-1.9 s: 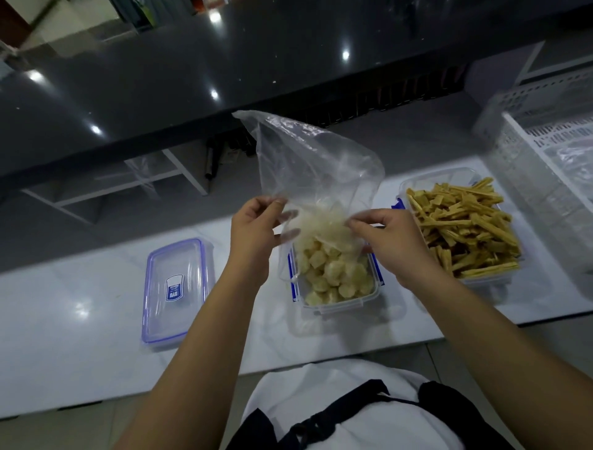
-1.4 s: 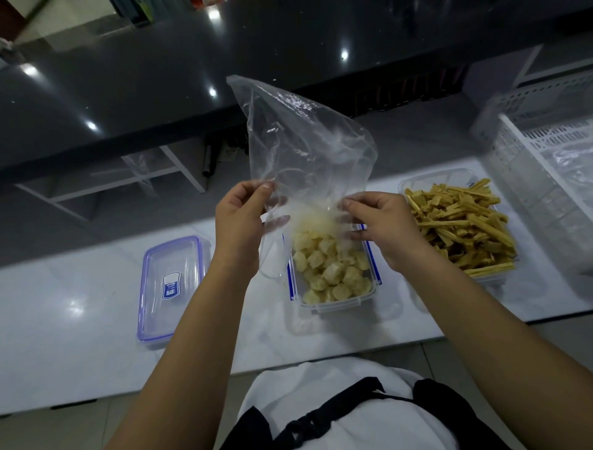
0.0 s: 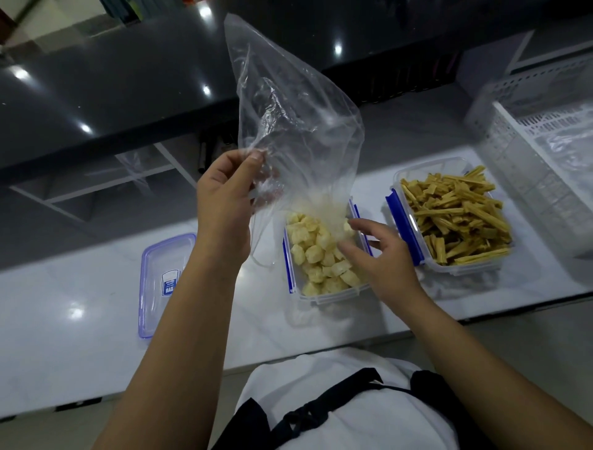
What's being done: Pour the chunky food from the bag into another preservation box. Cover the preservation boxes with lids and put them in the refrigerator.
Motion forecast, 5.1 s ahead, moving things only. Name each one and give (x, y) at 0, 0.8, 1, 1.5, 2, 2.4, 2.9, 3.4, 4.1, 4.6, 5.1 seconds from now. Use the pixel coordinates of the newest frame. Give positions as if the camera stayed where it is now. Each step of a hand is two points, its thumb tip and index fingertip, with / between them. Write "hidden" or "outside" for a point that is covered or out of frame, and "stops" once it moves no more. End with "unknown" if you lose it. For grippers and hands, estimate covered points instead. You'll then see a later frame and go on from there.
clear plastic bag: (298, 144) (337, 144) (435, 117) outside outside stops
pale food chunk: hidden hidden hidden hidden hidden hidden hidden (437, 398) (437, 398) (450, 417) (564, 432)
left hand: (260, 157)/(265, 158) (330, 165)/(336, 163) (404, 146)/(415, 144) outside/(581, 145) outside (589, 363)/outside outside/(448, 435) outside/(443, 439) (433, 408)/(432, 389) (446, 421)/(446, 414) (541, 441)/(556, 428)
right hand: (342, 241)/(347, 219) (430, 171)/(437, 142) (555, 157)/(554, 149) outside outside outside outside outside outside outside outside

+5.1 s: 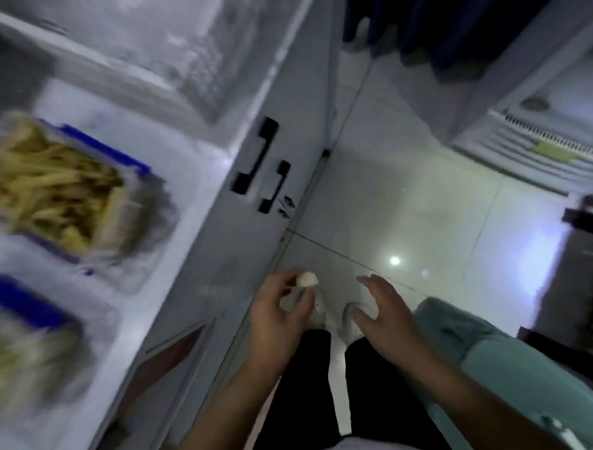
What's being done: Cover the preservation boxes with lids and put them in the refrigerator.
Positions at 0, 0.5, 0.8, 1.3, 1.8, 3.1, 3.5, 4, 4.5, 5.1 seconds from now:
clear box of pale food chunks: (28, 357) (28, 357) (28, 357) (28, 357) (28, 357) (28, 357) (28, 357) outside outside outside
clear box of yellow food sticks: (60, 190) (60, 190) (60, 190) (60, 190) (60, 190) (60, 190) (60, 190) (60, 190) (60, 190) (68, 217)
clear lid with blue rim: hidden outside outside outside outside outside outside (75, 224) (51, 186) (19, 222)
pale food chunk: (307, 279) outside outside hidden hidden hidden hidden hidden hidden hidden
left hand: (311, 293)/(308, 277) outside outside outside outside outside (34, 325)/outside (42, 334)/outside outside (54, 288)/(22, 266)
right hand: (351, 310)/(357, 278) (137, 374)/(101, 321) (91, 394)/(47, 359) outside outside outside outside (47, 295)/(13, 160) (12, 254)/outside outside

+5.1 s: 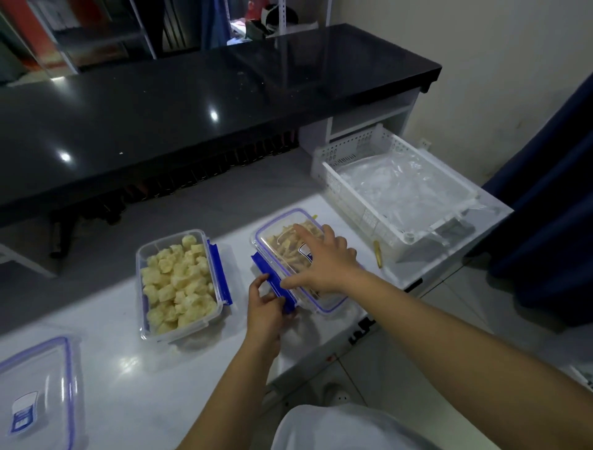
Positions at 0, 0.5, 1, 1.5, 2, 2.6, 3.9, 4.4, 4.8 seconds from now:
clear lid with blue rim: (304, 258) (356, 237) (494, 255) (518, 250) (447, 242) (384, 272) (318, 260) (297, 236) (300, 257)
yellow food stick: (378, 253) (382, 260) (386, 266) (389, 272) hidden hidden hidden hidden hidden
left hand: (279, 297)/(270, 274) (293, 275)/(268, 252) (390, 254)/(387, 250) (390, 279)/(392, 270) (312, 275)/(301, 252) (289, 287)/(273, 275) (279, 294)/(273, 271) (279, 296)/(265, 273) (278, 297)/(268, 274)
right hand: (281, 286)/(295, 224) (332, 266)/(345, 200) (451, 275)/(485, 213) (482, 271)/(500, 208) (422, 280)/(414, 201) (367, 304)/(361, 230) (302, 291)/(311, 228) (273, 258)/(292, 210) (280, 282)/(292, 226)

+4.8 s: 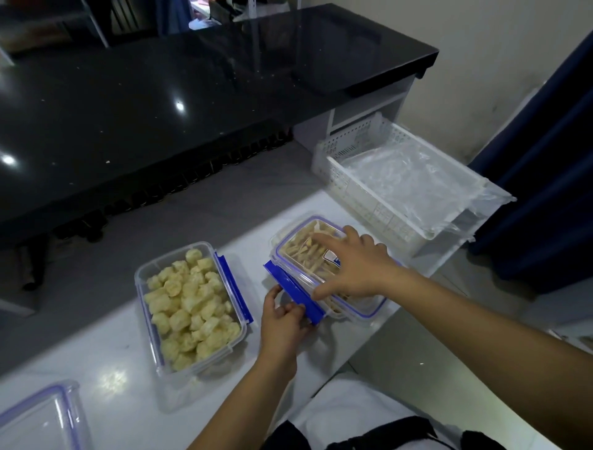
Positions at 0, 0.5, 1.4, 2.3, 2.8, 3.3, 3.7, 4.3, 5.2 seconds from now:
clear lid with blue rim: (332, 266) (367, 265) (343, 251) (361, 284) (340, 274) (332, 265) (348, 263) (327, 257) (325, 267)
left hand: (303, 308)/(286, 283) (303, 305)/(284, 283) (304, 303)/(284, 280) (306, 302)/(285, 275) (307, 301)/(282, 277) (308, 305)/(288, 278) (307, 305)/(287, 278) (308, 306)/(286, 276) (317, 288)/(286, 253)
right hand: (312, 296)/(312, 231) (344, 284)/(351, 223) (322, 278)/(334, 215) (334, 315)/(341, 249) (313, 303)/(321, 244) (307, 294)/(317, 239) (324, 283)/(341, 228) (294, 280)/(309, 227) (326, 280)/(320, 241)

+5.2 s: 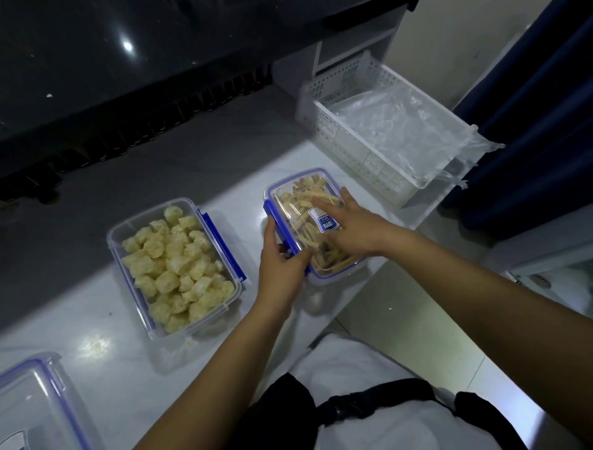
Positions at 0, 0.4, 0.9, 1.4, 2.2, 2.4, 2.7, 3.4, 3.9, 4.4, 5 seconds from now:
clear box of pale food chunks: (175, 269) (175, 269) (175, 269) (175, 269) (175, 269) (175, 269) (175, 269) (175, 269) (175, 269) (179, 269) (207, 283)
clear box of yellow food sticks: (315, 225) (318, 228) (318, 228) (321, 207) (317, 186) stops
clear lid with blue rim: (319, 221) (319, 223) (319, 223) (321, 203) (321, 178) stops
clear lid with blue rim: (39, 410) (39, 410) (39, 410) (39, 410) (39, 410) (24, 446) outside (77, 377) (127, 303) (175, 280) (180, 288)
left hand: (313, 241)/(278, 207) (306, 246)/(272, 211) (308, 244)/(272, 209) (316, 223)/(280, 193) (124, 318)/(88, 304) (55, 436)/outside (112, 427)/outside (87, 393)/(28, 352) (200, 321)/(151, 256) (136, 310)/(119, 284) (217, 342)/(185, 308)
right hand: (321, 233)/(312, 194) (343, 224)/(343, 214) (344, 214)/(345, 205) (349, 214)/(340, 190) (263, 283)/(228, 256) (236, 338)/(196, 317) (195, 381)/(154, 353) (155, 302)/(134, 276) (139, 308)/(152, 202) (167, 300)/(188, 205) (151, 321)/(158, 239)

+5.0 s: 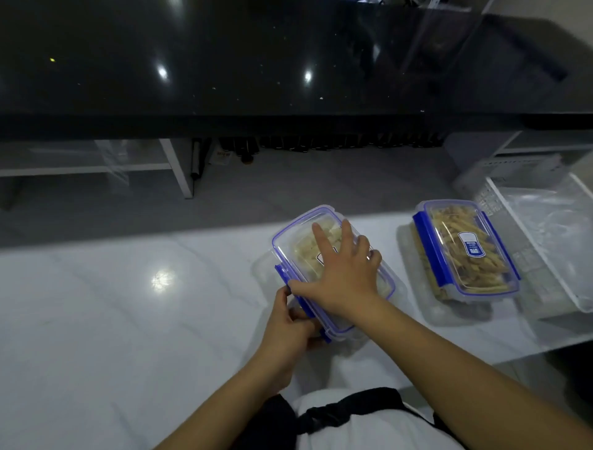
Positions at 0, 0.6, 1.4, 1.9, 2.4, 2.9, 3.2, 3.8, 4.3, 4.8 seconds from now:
clear box of pale food chunks: (332, 278) (335, 277) (331, 273) (329, 273) (330, 272) (329, 278) (329, 280) (327, 279) (394, 297) outside
clear lid with blue rim: (334, 269) (339, 270) (356, 265) (338, 267) (334, 267) (333, 274) (334, 276) (335, 278) (444, 317) outside
left hand: (321, 332)/(310, 288) (313, 315)/(303, 276) (313, 312)/(298, 277) (307, 304)/(297, 269) (331, 293)/(282, 245) (312, 294)/(282, 245) (312, 295)/(284, 246) (309, 295)/(287, 265) (379, 327)/(357, 270) outside
right hand: (287, 282)/(317, 224) (295, 280)/(328, 223) (316, 268)/(343, 220) (299, 268)/(320, 222) (325, 260)/(317, 227) (354, 265)/(353, 262) (356, 261)/(359, 248) (359, 274)/(365, 257) (439, 317)/(440, 292) outside

